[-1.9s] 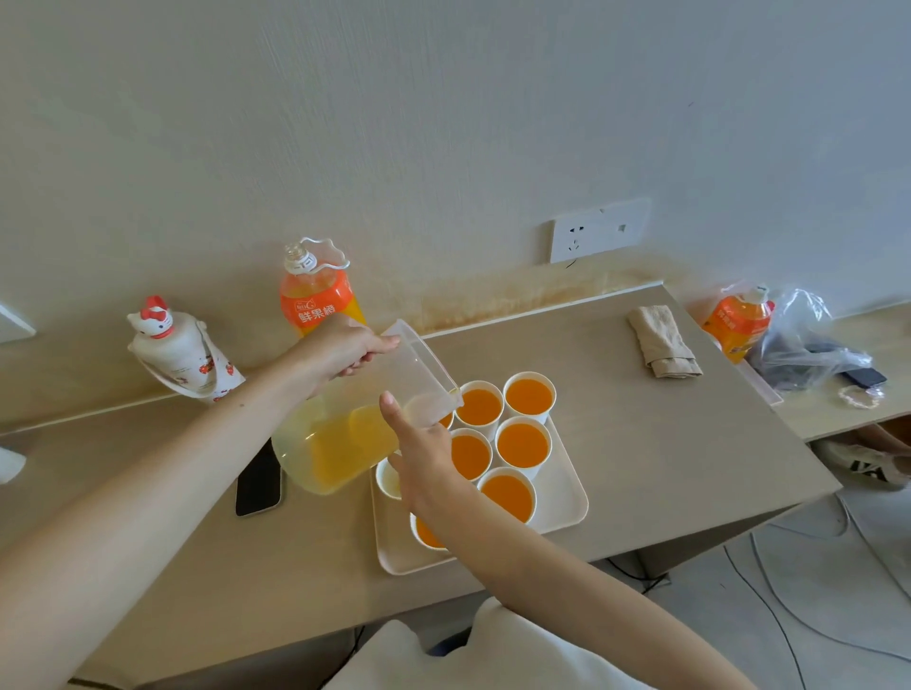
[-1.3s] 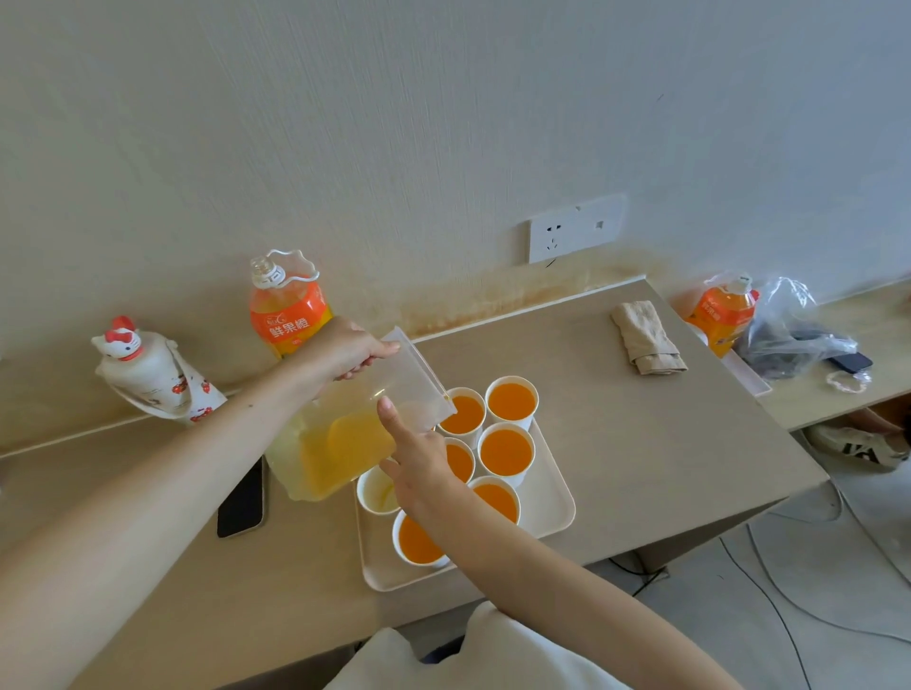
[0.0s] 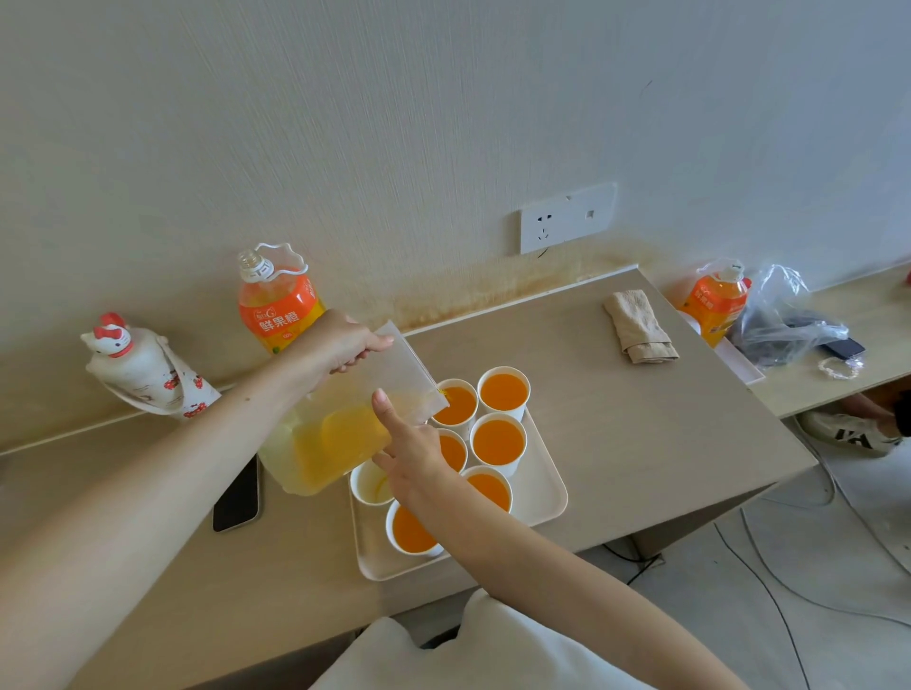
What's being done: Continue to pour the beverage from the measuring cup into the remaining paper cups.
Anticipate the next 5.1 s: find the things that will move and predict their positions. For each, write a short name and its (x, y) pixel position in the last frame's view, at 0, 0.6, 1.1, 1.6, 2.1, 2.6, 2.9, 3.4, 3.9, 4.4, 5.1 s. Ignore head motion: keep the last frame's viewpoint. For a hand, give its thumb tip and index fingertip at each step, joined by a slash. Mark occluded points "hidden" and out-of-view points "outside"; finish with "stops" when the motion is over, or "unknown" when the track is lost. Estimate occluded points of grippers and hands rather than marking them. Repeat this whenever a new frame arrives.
translucent plastic measuring cup: (350, 413) (351, 409) (296, 454) (254, 524) (258, 527) (259, 526) (257, 525) (258, 525) (259, 521) stops
left hand: (394, 340)/(362, 351) (378, 334)/(345, 349) (306, 376)/(276, 401) (282, 441)/(241, 471) (294, 441)/(254, 467) (301, 436)/(265, 462) (303, 435)/(267, 459) (305, 435)/(270, 460) (305, 431)/(271, 457) (304, 431)/(275, 458) (306, 430)/(283, 453)
right hand: (363, 388)/(378, 396) (357, 394)/(382, 389) (284, 443)/(335, 426) (252, 510)/(287, 493) (257, 508)/(292, 502) (266, 511)/(286, 506) (262, 507)/(290, 501) (268, 510)/(293, 504) (267, 505)/(295, 501) (266, 506)/(294, 499) (274, 505)/(297, 498)

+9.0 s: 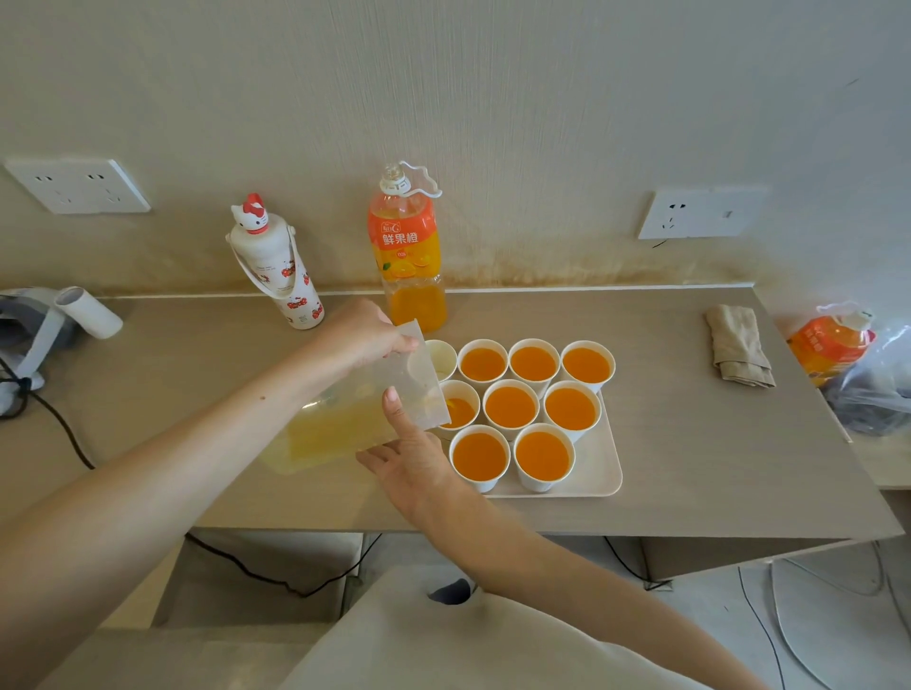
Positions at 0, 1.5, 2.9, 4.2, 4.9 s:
translucent plastic measuring cup: (353, 403) (353, 400) (351, 398) (360, 384) (360, 384)
left hand: (419, 339)/(395, 353) (423, 335)/(399, 352) (418, 336)/(390, 353) (436, 336)/(408, 342) (439, 334)/(412, 343)
right hand: (378, 393)/(384, 398) (380, 388)/(383, 392) (378, 391)/(381, 396) (389, 383)/(389, 391) (391, 380)/(390, 392)

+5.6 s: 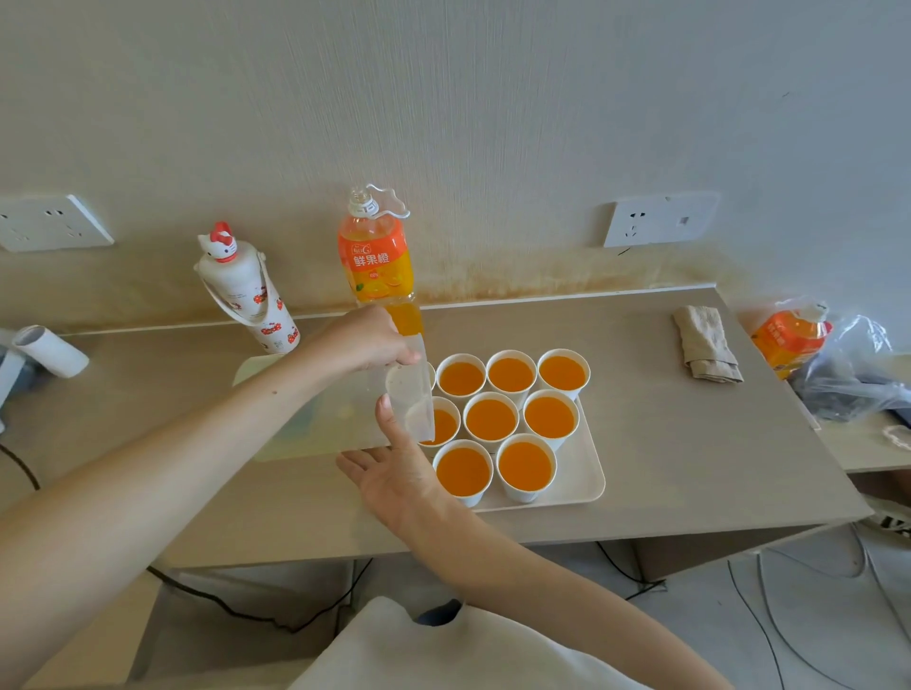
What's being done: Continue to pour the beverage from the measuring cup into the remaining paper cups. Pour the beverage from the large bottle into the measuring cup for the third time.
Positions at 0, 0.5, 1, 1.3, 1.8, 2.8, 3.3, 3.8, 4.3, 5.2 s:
translucent plastic measuring cup: (337, 401) (347, 390) (351, 395) (339, 418) (324, 408) (499, 253) (499, 290) stops
large orange juice bottle: (380, 272) (380, 272) (380, 272) (380, 272) (380, 272) (380, 272) (380, 272) (380, 272) (380, 272) (374, 237)
left hand: (419, 354)/(394, 362) (430, 351)/(404, 353) (431, 348)/(404, 354) (395, 352)/(366, 368) (320, 339)/(298, 369) (446, 230)/(457, 240) (453, 272)/(462, 285) (448, 270)/(447, 280) (368, 313)/(364, 320) (395, 270)/(365, 240)
right hand: (372, 396)/(374, 409) (384, 392)/(377, 411) (385, 388)/(385, 402) (355, 409)/(364, 404) (297, 426)/(342, 391) (533, 294)/(544, 246) (534, 315)/(530, 293) (557, 300)/(568, 262) (404, 251)/(400, 207) (375, 132)/(382, 128)

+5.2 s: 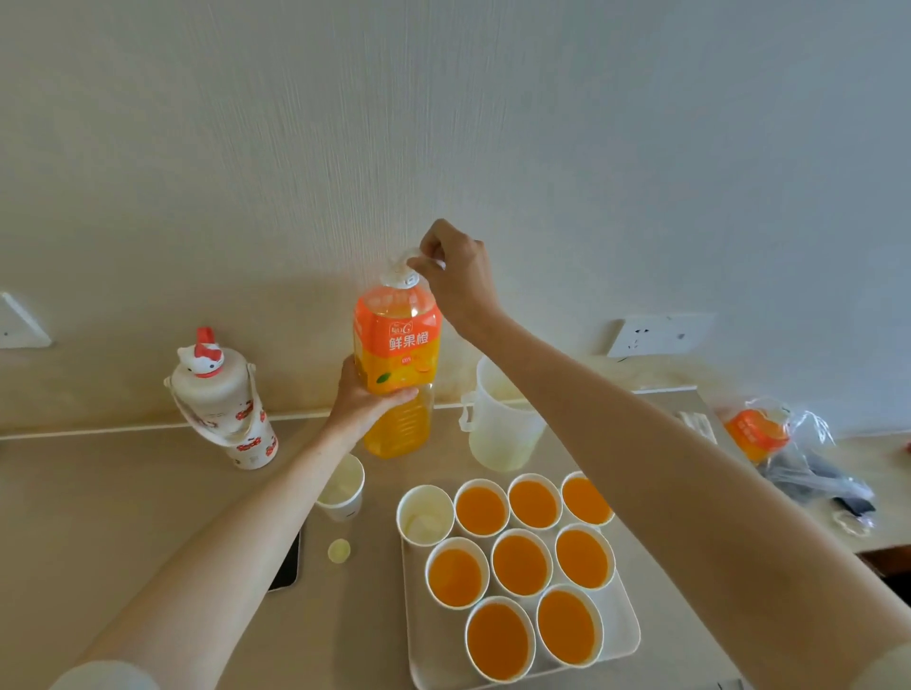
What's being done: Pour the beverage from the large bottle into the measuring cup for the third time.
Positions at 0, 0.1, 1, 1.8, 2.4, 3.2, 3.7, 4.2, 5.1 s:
large orange juice bottle: (397, 360) (400, 358) (381, 401) (390, 404) (385, 396) (382, 382) (381, 379) stops
left hand: (417, 394)/(382, 358) (426, 395)/(388, 361) (404, 434)/(381, 349) (400, 434)/(397, 355) (392, 424)/(395, 354) (389, 400)/(401, 335) (388, 400)/(401, 332) (393, 390)/(405, 326) (396, 385)/(407, 321)
right hand: (418, 261)/(428, 261) (428, 258)/(440, 258) (425, 352)/(458, 313) (431, 385)/(454, 344) (424, 391)/(455, 347) (424, 384)/(458, 343) stops

